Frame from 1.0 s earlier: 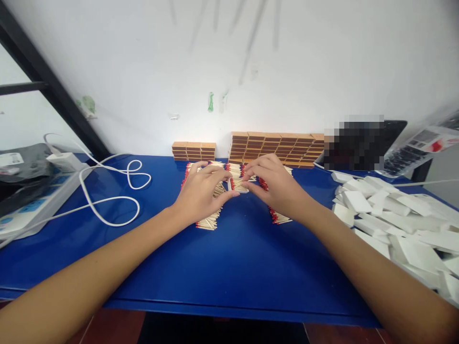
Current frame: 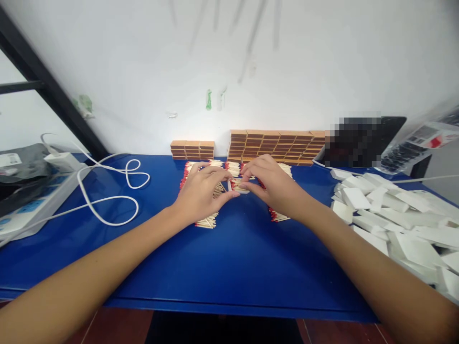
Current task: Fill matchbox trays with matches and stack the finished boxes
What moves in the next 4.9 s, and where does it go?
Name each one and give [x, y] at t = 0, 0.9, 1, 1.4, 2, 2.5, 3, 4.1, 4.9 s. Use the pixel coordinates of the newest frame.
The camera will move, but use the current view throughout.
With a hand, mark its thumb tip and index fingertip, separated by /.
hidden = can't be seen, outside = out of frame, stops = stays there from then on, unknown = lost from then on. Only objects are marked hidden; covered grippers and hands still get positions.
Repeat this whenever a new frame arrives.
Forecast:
white matchbox tray with matches: [239, 185] [239, 187] [239, 188] [238, 188] [238, 188] [239, 186] [238, 185] [232, 178] [232, 179]
left hand: [240, 194]/[233, 181] [239, 196]/[233, 183] [240, 196]/[234, 184] [239, 196]/[233, 184] [240, 196]/[233, 184] [240, 194]/[232, 183] [240, 193]/[233, 182] [232, 185]/[224, 174] [230, 186]/[225, 174]
right hand: [240, 184]/[244, 186] [243, 185]/[241, 186] [242, 186]/[242, 188] [242, 186]/[242, 188] [240, 187]/[244, 190] [240, 187]/[243, 190] [241, 185]/[238, 187] [253, 175]/[254, 179] [250, 182]/[253, 184]

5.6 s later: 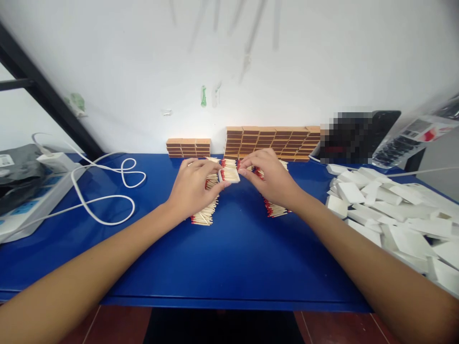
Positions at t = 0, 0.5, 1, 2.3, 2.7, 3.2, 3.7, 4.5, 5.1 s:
white matchbox tray with matches: [229, 176] [223, 166] [222, 167] [229, 176] [225, 170] [223, 169] [224, 169] [225, 174] [226, 170]
left hand: [230, 183]/[223, 172] [220, 173]/[214, 163] [219, 172]/[213, 163] [229, 183]/[223, 172] [222, 176]/[216, 166] [221, 174]/[216, 165] [222, 174]/[216, 165] [222, 180]/[216, 171] [224, 178]/[217, 167]
right hand: [240, 172]/[240, 176] [236, 177]/[235, 178] [234, 179]/[235, 182] [240, 172]/[236, 174] [240, 182]/[242, 186] [233, 184]/[234, 187] [232, 184]/[233, 187] [246, 170]/[245, 173] [239, 173]/[237, 177]

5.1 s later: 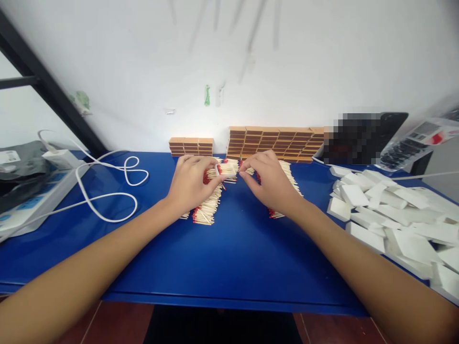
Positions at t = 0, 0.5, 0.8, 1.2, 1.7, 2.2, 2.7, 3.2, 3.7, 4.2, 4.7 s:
red-tipped matchstick: hidden hidden hidden [227, 188] [227, 188] [229, 187] [231, 185] [236, 184] [243, 182] [243, 186] [243, 189]
left hand: [226, 177]/[219, 165] [222, 172]/[215, 162] [221, 172]/[214, 163] [222, 172]/[215, 162] [222, 172]/[216, 163] [222, 173]/[217, 163] [223, 173]/[218, 164] [222, 174]/[216, 163] [225, 178]/[218, 168] [232, 182]/[226, 173] [231, 179]/[223, 170]
right hand: [241, 172]/[239, 176] [234, 183]/[235, 186] [235, 180]/[234, 182] [240, 179]/[242, 184] [230, 187]/[231, 185] [232, 182]/[232, 183] [235, 185]/[236, 186] [235, 181]/[236, 186] [234, 169]/[241, 180] [235, 174]/[236, 177] [237, 174]/[238, 175]

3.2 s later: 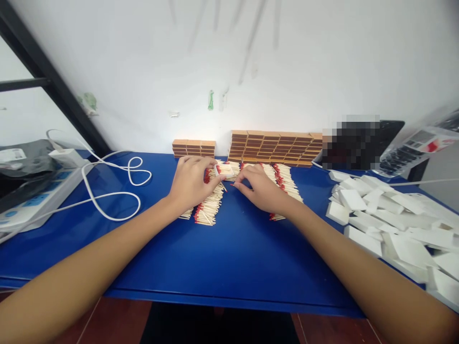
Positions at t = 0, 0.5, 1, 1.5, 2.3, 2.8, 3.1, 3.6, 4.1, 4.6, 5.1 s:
white matchbox tray with matches: [226, 170] [228, 175] [231, 180] [232, 175] [235, 183] [235, 183] [235, 184] [224, 169] [215, 164] [227, 166] [229, 167]
orange matchbox sleeve: hidden hidden hidden hidden hidden hidden hidden [238, 133] [238, 125] [246, 162] [247, 164]
left hand: [225, 176]/[218, 166] [227, 180]/[221, 170] [234, 185]/[228, 175] [233, 181]/[225, 173] [236, 191]/[230, 180] [237, 191]/[230, 181] [236, 190]/[231, 179] [223, 173]/[216, 166] [216, 167]/[209, 161] [225, 171]/[220, 163] [227, 176]/[222, 165]
right hand: [236, 183]/[238, 188] [236, 172]/[243, 183] [237, 177]/[237, 180] [239, 177]/[240, 178] [236, 183]/[238, 185] [237, 181]/[242, 186] [238, 180]/[243, 184] [240, 142]/[244, 138] [240, 127]/[242, 128] [253, 170]/[252, 171] [250, 173]/[249, 174]

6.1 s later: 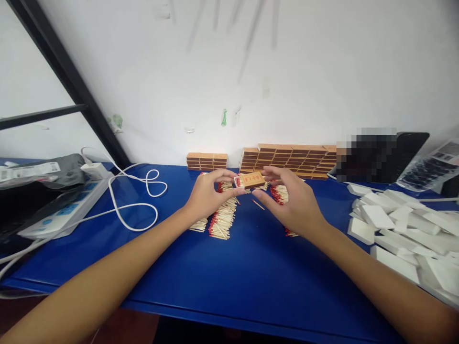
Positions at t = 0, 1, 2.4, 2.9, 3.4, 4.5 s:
orange matchbox sleeve: [252, 180] [196, 157] stops
left hand: [247, 190]/[238, 179] [218, 172]/[216, 165] [206, 167]/[207, 165] [193, 164]/[188, 157] [194, 170]/[186, 162] [195, 167]/[186, 154]
right hand: [255, 191]/[258, 171] [244, 163]/[245, 159] [236, 167]/[238, 167] [237, 168]/[237, 169] [243, 155]/[242, 157] [253, 156]/[251, 149]

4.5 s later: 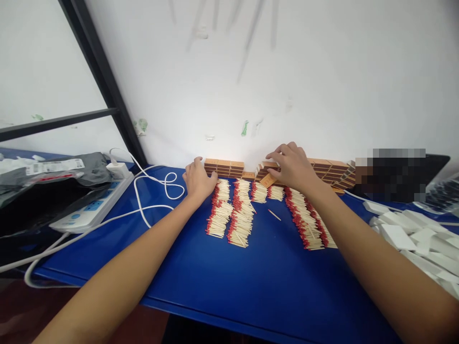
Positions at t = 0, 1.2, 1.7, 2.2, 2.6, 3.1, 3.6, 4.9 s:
empty white matchbox tray: hidden hidden hidden hidden hidden [378, 207] [371, 204] [316, 182]
orange matchbox sleeve: [270, 179] [272, 159] hidden hidden hidden hidden hidden hidden
left hand: [212, 172]/[204, 159] [214, 171]/[213, 161] unknown
right hand: [269, 166]/[266, 159] [273, 163]/[274, 161] [273, 162]/[271, 163] [271, 158]/[271, 156] [312, 166]/[310, 173] [368, 204]/[383, 205] [361, 226]/[377, 218] [310, 185]/[309, 173]

